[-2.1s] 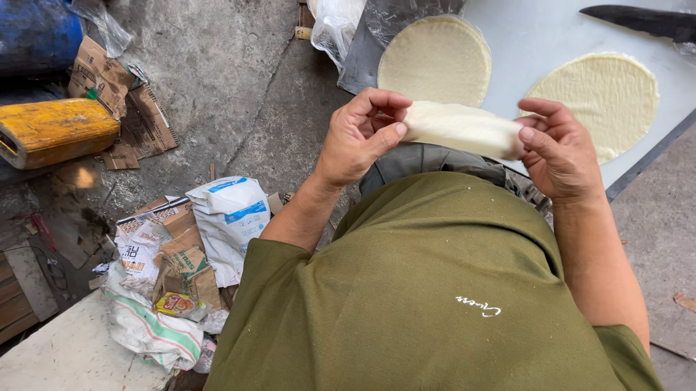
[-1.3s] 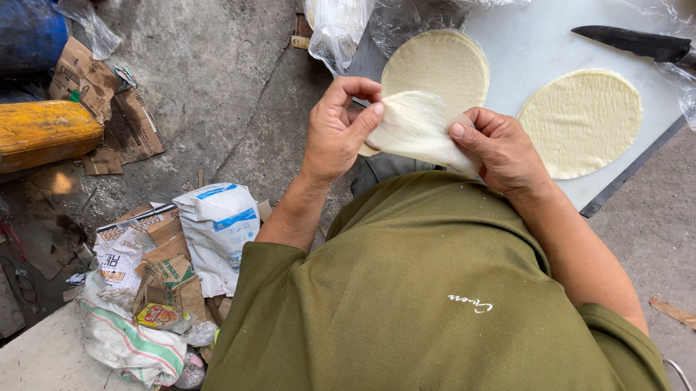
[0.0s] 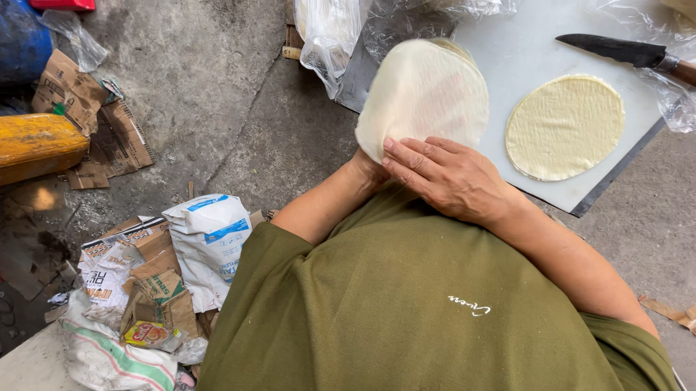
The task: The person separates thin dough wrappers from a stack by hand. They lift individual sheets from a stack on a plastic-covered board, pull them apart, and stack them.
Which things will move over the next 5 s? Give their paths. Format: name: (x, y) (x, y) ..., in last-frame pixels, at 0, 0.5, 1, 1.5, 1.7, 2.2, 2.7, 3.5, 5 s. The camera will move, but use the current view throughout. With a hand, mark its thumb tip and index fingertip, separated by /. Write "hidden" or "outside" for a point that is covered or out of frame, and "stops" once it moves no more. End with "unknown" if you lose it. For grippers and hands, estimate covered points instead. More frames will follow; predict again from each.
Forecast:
thin round dough wrapper: (424, 100) (400, 109) (410, 108) (522, 114) (643, 56) (583, 101) (579, 100) (572, 111) (572, 111)
stack of round dough wrappers: (448, 50) (448, 50) (448, 50) (448, 50) (448, 50) (448, 50) (448, 50) (465, 60) (439, 31)
left hand: (417, 106)/(422, 72) (393, 91)/(420, 62) (405, 93)/(437, 66) (483, 62)/(493, 41) (556, 36)/(576, 13) (510, 113)/(517, 115) (509, 111)/(517, 113) (408, 65)/(397, 43) (435, 108)/(413, 47)
right hand: (404, 184)/(386, 158) (411, 189)/(410, 140) (460, 145)/(478, 112) (564, 117)/(560, 113) (666, 98)/(668, 93) (568, 150)/(571, 140) (562, 153)/(564, 141) (469, 108)/(485, 88) (434, 110)/(439, 99)

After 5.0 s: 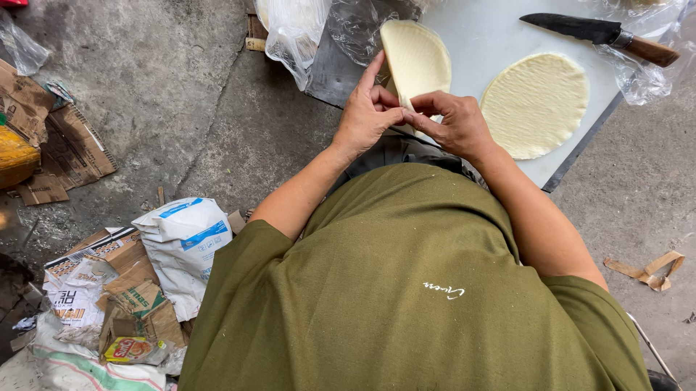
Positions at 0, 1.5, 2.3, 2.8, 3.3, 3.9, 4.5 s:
stack of round dough wrappers: (414, 70) (421, 75) (419, 80) (422, 80) (417, 82) (420, 82) (424, 83)
left hand: (407, 113)/(380, 50) (401, 99)/(396, 73) (398, 90)/(388, 85) (399, 85)/(389, 79) (389, 82)/(382, 85) (398, 92)/(395, 72) (399, 89)/(394, 82)
right hand: (407, 116)/(411, 104) (411, 95)/(416, 95) (403, 92)/(403, 87) (404, 83)/(407, 80) (414, 77)/(413, 76) (417, 66)/(421, 64) (406, 80)/(408, 71)

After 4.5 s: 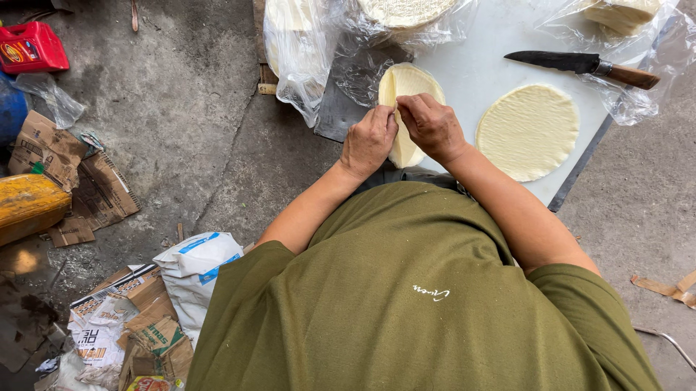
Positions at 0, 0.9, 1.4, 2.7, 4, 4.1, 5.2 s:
thin round dough wrapper: (409, 113) (406, 111) (400, 119) (418, 113) (425, 104) (431, 106) (522, 137)
stack of round dough wrappers: (409, 111) (404, 111) (405, 102) (394, 114) (372, 95) (373, 95) (353, 97)
left hand: (394, 116)/(389, 110) (390, 109)/(387, 105) (381, 95)/(379, 91) (391, 122)/(394, 110) (347, 110)/(340, 82) (345, 110)/(339, 80) (453, 132)/(450, 100)
right hand: (400, 108)/(401, 100) (408, 98)/(412, 96) (388, 123)/(400, 110) (425, 98)/(429, 105) (460, 85)/(467, 100) (466, 85)/(472, 99) (546, 113)/(528, 133)

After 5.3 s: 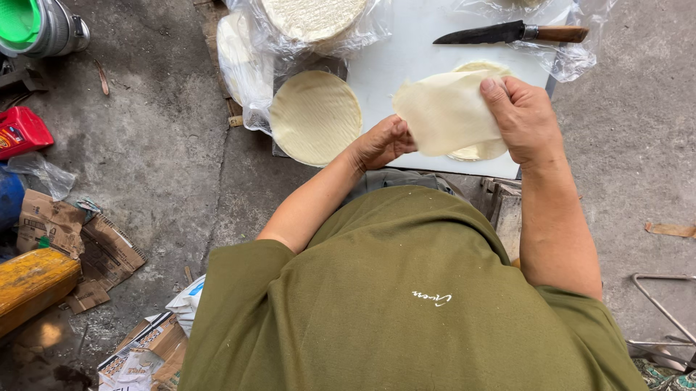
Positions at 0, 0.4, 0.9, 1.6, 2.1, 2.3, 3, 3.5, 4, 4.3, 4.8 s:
thin round dough wrapper: (448, 112) (435, 124) (407, 131) (374, 150) (368, 158) (363, 153) (319, 145) (368, 129) (468, 113) (469, 108) (474, 103)
left hand: (409, 122)/(426, 119) (400, 127)/(409, 113) (364, 143)/(361, 130) (323, 163)/(332, 147) (324, 169)/(321, 148) (316, 162)/(314, 142) (293, 108)/(338, 87) (324, 102)/(363, 83) (426, 105)/(419, 89) (426, 103)/(420, 93) (438, 95)/(437, 87)
right hand: (489, 85)/(480, 100) (471, 119)/(466, 124) (451, 129)/(443, 130) (420, 138)/(410, 137) (410, 147)/(403, 150) (412, 142)/(404, 145) (343, 216)/(332, 195) (414, 133)/(413, 131) (505, 115)/(507, 115) (503, 112)/(507, 115) (512, 99)/(515, 100)

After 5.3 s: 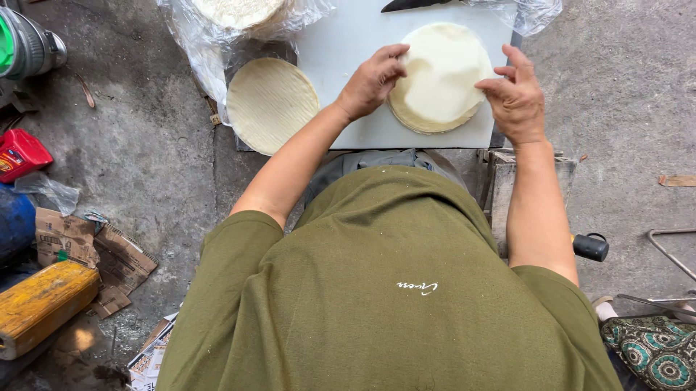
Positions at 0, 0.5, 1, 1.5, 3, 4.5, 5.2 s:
thin round dough wrapper: hidden hidden hidden hidden (283, 120) (282, 100) (320, 115)
stack of round dough wrappers: (272, 105) (272, 105) (272, 105) (295, 114) (304, 118) (307, 94) (325, 115)
left hand: (400, 76)/(403, 73) (387, 83)/(389, 85) (290, 101)/(264, 86) (262, 118)/(249, 112) (299, 137)/(286, 136) (290, 119)/(291, 122) (311, 115)/(314, 107)
right hand: (481, 86)/(479, 82) (481, 97)/(476, 89) (488, 91)/(482, 82) (362, 121)/(364, 110) (297, 110)/(298, 116) (291, 107)/(298, 109) (309, 105)/(329, 106)

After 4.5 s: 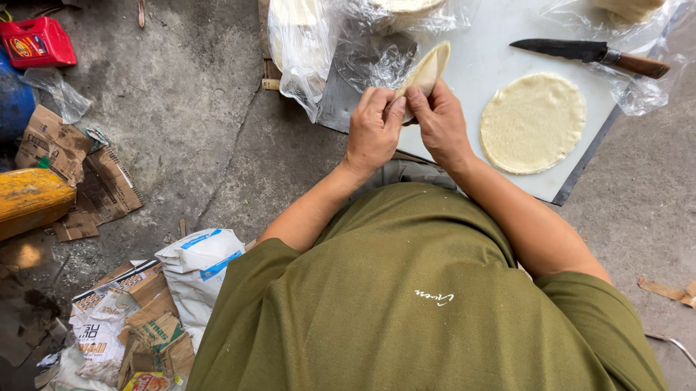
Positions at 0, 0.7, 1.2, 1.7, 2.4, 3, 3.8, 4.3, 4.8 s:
thin round dough wrapper: (426, 83) (425, 110) (467, 98) (606, 110) (542, 124) stops
stack of round dough wrappers: (420, 85) (405, 110) (391, 98) (395, 102) (399, 99) (397, 100) (410, 93) stops
left hand: (400, 102)/(396, 105) (400, 106)/(399, 100) (370, 95)/(375, 97) (371, 99)/(358, 100) (373, 97)/(358, 99) (371, 100)/(358, 102) (378, 117)/(387, 115) (389, 121)/(388, 111) (390, 120)/(388, 119)
right hand: (410, 91)/(409, 95) (405, 95)/(419, 104) (496, 87)/(490, 104) (635, 90)/(614, 80) (584, 119)/(590, 107) (565, 129)/(600, 107) (383, 132)/(391, 124) (398, 117)/(403, 114) (405, 104)/(405, 98)

